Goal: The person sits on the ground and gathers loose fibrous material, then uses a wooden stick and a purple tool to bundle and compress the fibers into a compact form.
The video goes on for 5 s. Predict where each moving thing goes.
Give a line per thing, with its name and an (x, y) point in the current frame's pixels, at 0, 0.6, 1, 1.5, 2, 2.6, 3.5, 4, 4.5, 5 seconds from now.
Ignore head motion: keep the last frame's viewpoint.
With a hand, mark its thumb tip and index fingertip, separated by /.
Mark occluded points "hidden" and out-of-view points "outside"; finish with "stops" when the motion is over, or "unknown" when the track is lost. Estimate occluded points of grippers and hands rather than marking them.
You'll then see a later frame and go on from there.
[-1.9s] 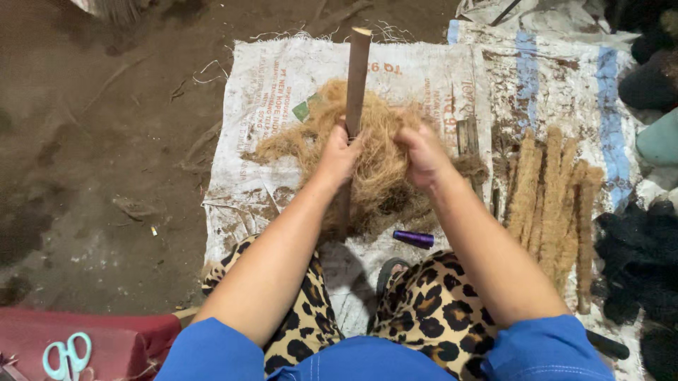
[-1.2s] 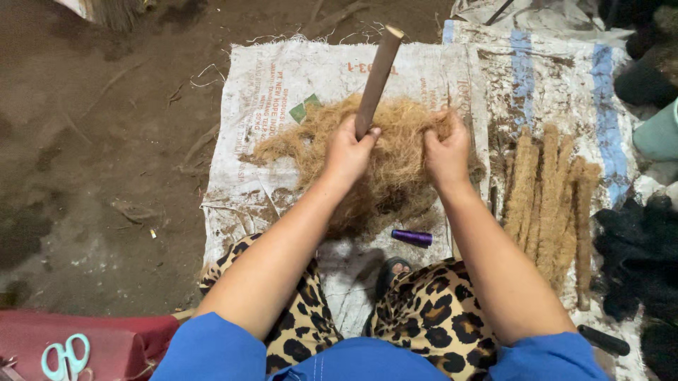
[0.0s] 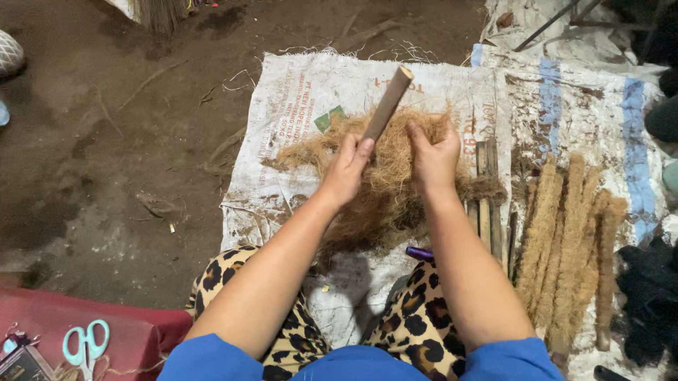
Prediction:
wooden stick: (370, 138) (357, 142) (354, 141) (339, 139) (338, 139) (346, 141) (337, 136) (337, 134) (338, 137) (351, 151)
clump of tan coconut fiber: (394, 153) (382, 154) (380, 159) (377, 155) (378, 160) (381, 159) (382, 158) (394, 149) (378, 156) (388, 160)
left hand: (370, 142)/(365, 147) (376, 152)/(369, 140) (367, 152)/(363, 134) (349, 146)/(347, 139) (356, 147)/(358, 130) (360, 150)/(358, 127) (346, 148)/(352, 129) (351, 141)/(353, 128) (352, 148)/(352, 136) (376, 155)/(371, 139)
right hand: (414, 127)/(436, 113) (397, 155)/(401, 120) (385, 151)/(393, 121) (402, 142)/(407, 134) (399, 146)/(402, 118) (398, 151)/(399, 129) (409, 153)/(405, 125) (426, 139)/(426, 119) (409, 148)/(409, 123) (390, 147)/(408, 119)

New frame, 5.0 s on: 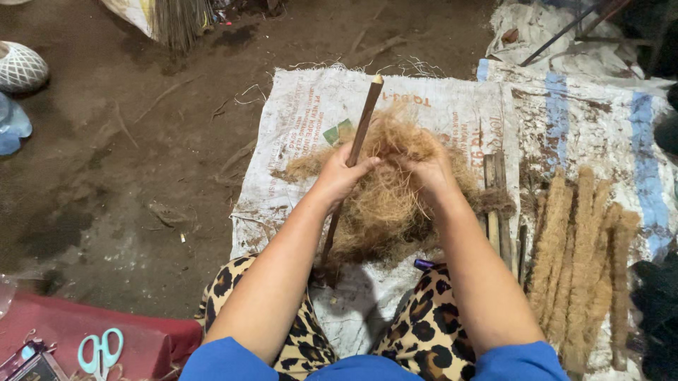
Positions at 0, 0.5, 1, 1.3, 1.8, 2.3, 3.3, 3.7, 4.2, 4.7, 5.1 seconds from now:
wooden stick: (352, 159) (377, 174) (376, 185) (371, 187) (354, 207) (365, 211) (356, 205) stops
clump of tan coconut fiber: (388, 167) (398, 148) (393, 152) (407, 154) (387, 146) (386, 155) (363, 165) (367, 166) (361, 169) (365, 175) (364, 167)
left hand: (376, 163)/(371, 148) (379, 173)/(383, 194) (381, 174)/(385, 206) (376, 168)/(379, 201) (374, 191)/(376, 181) (369, 181)/(370, 174) (349, 166)/(343, 160) (363, 176)/(354, 167) (348, 162)/(353, 148) (347, 181)/(350, 154) (357, 184)/(346, 157)
right hand: (390, 155)/(407, 128) (419, 146)/(430, 108) (432, 142)/(422, 139) (465, 145)/(430, 128) (411, 158)/(416, 127) (402, 155)/(409, 126) (377, 161)/(385, 136) (378, 163)/(392, 134) (376, 172)/(380, 152) (385, 169)/(382, 157) (365, 183)/(379, 155)

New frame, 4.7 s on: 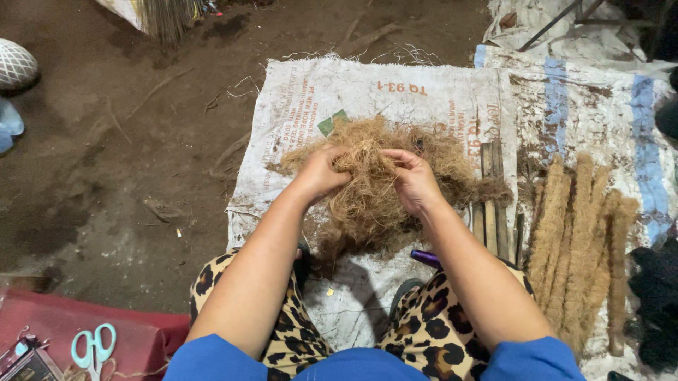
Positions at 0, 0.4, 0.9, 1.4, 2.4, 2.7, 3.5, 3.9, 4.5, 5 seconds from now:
left hand: (348, 176)/(350, 148) (357, 178)/(346, 151) (361, 174)/(360, 152) (361, 165)/(355, 150) (342, 150)/(344, 134) (349, 150)/(356, 140) (348, 151)/(342, 147) (361, 166)/(357, 164) (363, 164)/(356, 146) (355, 158)/(344, 142)
right hand: (386, 163)/(382, 150) (365, 178)/(379, 149) (391, 165)/(390, 144) (378, 169)/(379, 147) (372, 172)/(375, 172) (369, 174)/(380, 141) (387, 166)/(385, 146) (385, 160)/(384, 143) (380, 159)/(380, 144) (376, 162)/(376, 152)

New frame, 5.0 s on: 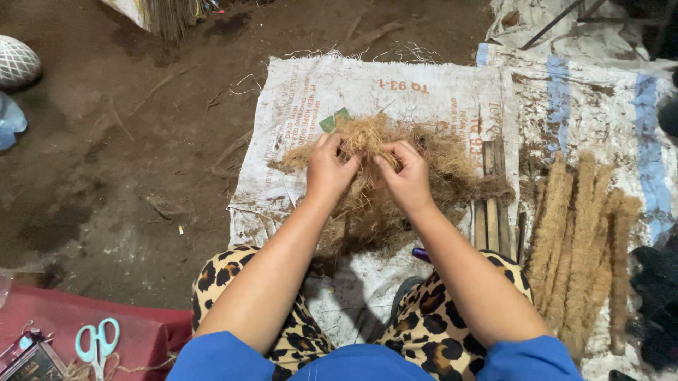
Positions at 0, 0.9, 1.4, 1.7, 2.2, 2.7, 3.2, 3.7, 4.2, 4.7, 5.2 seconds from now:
left hand: (357, 158)/(345, 141) (359, 154)/(360, 150) (368, 161)/(353, 139) (363, 158)/(351, 139) (367, 155)/(351, 136) (372, 159)/(350, 144) (363, 153)/(347, 137) (360, 148)/(344, 129) (359, 149)/(344, 133) (353, 155)/(352, 129) (348, 153)/(351, 131)
right hand: (377, 161)/(377, 151) (372, 167)/(382, 141) (364, 172)/(374, 145) (364, 174)/(368, 151) (359, 178)/(363, 157) (358, 177)/(364, 151) (384, 160)/(388, 148) (369, 184)/(370, 168) (361, 187)/(363, 171) (362, 176)/(365, 157) (377, 168)/(374, 160)

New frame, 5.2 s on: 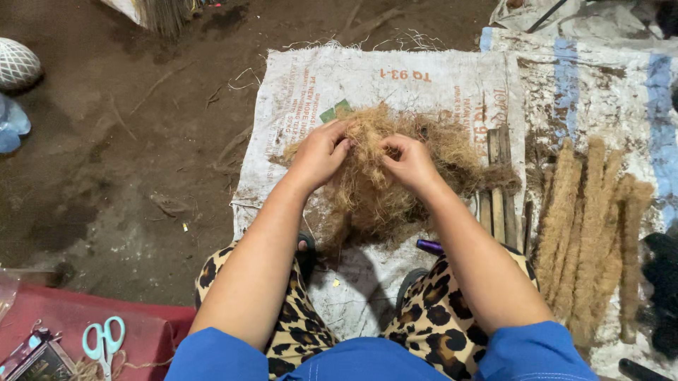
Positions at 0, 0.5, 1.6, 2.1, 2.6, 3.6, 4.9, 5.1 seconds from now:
left hand: (348, 144)/(350, 122) (348, 142)/(348, 121) (348, 145)/(352, 124) (351, 147)/(355, 126) (353, 151)/(356, 129) (348, 145)/(342, 138) (352, 150)/(346, 130) (353, 148)/(347, 127)
right hand: (378, 158)/(375, 150) (363, 168)/(369, 144) (379, 155)/(380, 143) (369, 161)/(367, 140) (372, 151)/(370, 148) (378, 161)/(378, 150) (374, 170)/(364, 160) (378, 170)/(373, 154)

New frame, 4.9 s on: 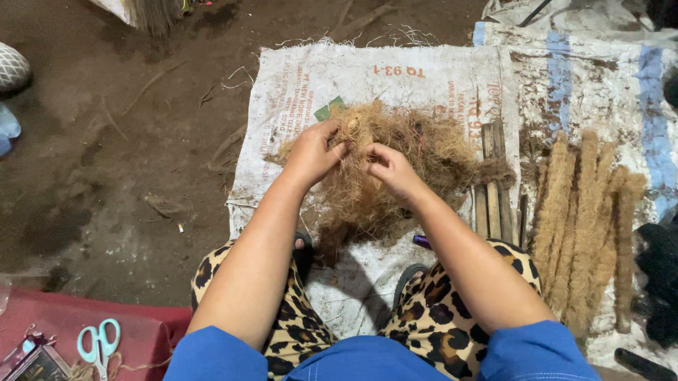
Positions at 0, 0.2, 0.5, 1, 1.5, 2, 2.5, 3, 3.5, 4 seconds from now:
clump of tan coconut fiber: (355, 157) (358, 157) (358, 156) (357, 154) (362, 152) (362, 150) (367, 142) (366, 142) (370, 147) (364, 149)
left hand: (346, 147)/(340, 126) (347, 145)/(340, 123) (349, 149)/(346, 127) (346, 140)/(343, 132) (355, 145)/(349, 127) (354, 139)/(359, 130) (365, 150)/(361, 129) (358, 150)/(350, 146) (369, 160)/(356, 137) (359, 154)/(348, 125)
right hand: (369, 167)/(359, 156) (373, 166)/(368, 150) (362, 167)/(365, 140) (367, 170)/(364, 141) (365, 168)/(363, 147) (367, 174)/(366, 150) (363, 169)/(367, 141) (374, 171)/(382, 143) (382, 170)/(373, 144) (373, 176)/(375, 144)

